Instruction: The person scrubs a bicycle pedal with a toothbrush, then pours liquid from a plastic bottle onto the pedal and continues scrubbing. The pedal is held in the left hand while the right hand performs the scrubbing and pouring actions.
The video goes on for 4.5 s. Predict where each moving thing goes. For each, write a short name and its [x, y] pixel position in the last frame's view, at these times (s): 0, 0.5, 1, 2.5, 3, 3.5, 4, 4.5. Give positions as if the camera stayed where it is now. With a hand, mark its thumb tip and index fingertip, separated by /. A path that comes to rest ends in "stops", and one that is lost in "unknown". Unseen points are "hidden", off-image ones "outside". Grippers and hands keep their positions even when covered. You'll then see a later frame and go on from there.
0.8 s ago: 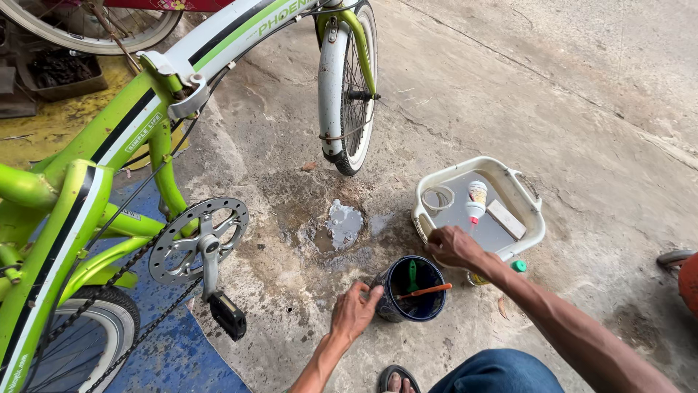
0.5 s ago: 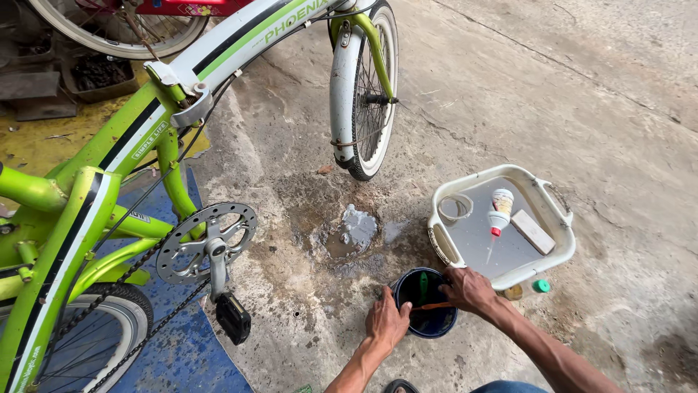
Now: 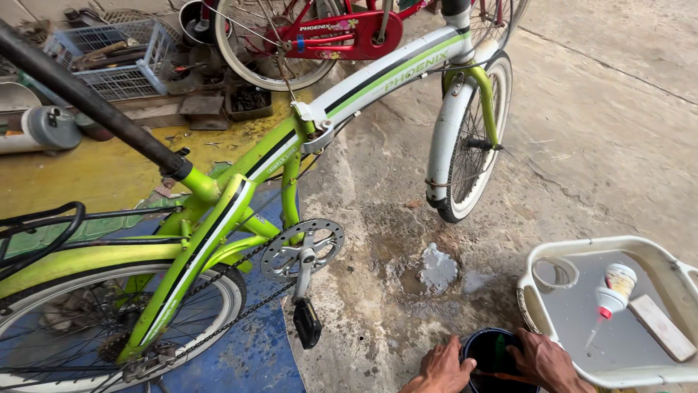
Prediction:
dark blue bucket: [496, 360] [488, 359] [497, 363] [430, 342] [433, 338] stops
translucent plastic cup: [555, 274] [555, 274] [555, 274] [554, 283] [563, 297] [580, 300] [607, 276] [605, 298]
left hand: [471, 363]/[451, 338] [417, 317]/[409, 309] [424, 331]/[417, 324] [396, 333]/[387, 326] [399, 332]/[391, 331] [402, 329]/[395, 330] [441, 320]/[415, 288] [615, 347]/[592, 284]
right hand: [506, 348]/[519, 342] [508, 346]/[511, 331] [517, 339]/[514, 306] [546, 295]/[539, 290] [541, 304]/[543, 309] [577, 298]/[581, 314] [616, 297]/[602, 282] [623, 336]/[608, 312]

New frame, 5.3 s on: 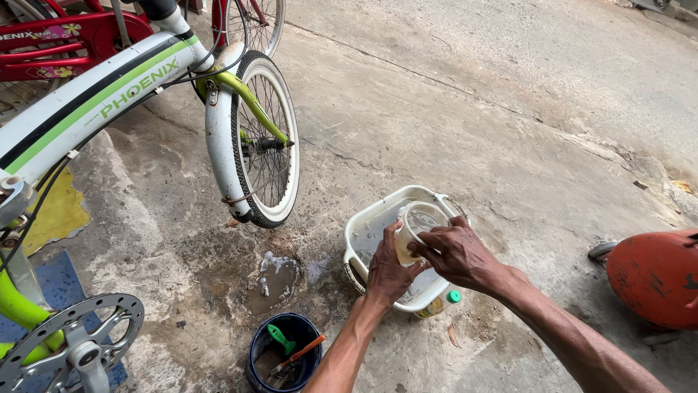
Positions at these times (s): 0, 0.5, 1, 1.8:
translucent plastic cup: [418, 231] [396, 245] [391, 266] [311, 254]
left hand: [430, 266]/[398, 225] [333, 294]/[326, 275] [280, 328]/[270, 312] [276, 353]/[273, 341]
right hand: [415, 247]/[413, 251] [388, 259]/[394, 265] [376, 272]/[384, 278] [320, 268]/[314, 267]

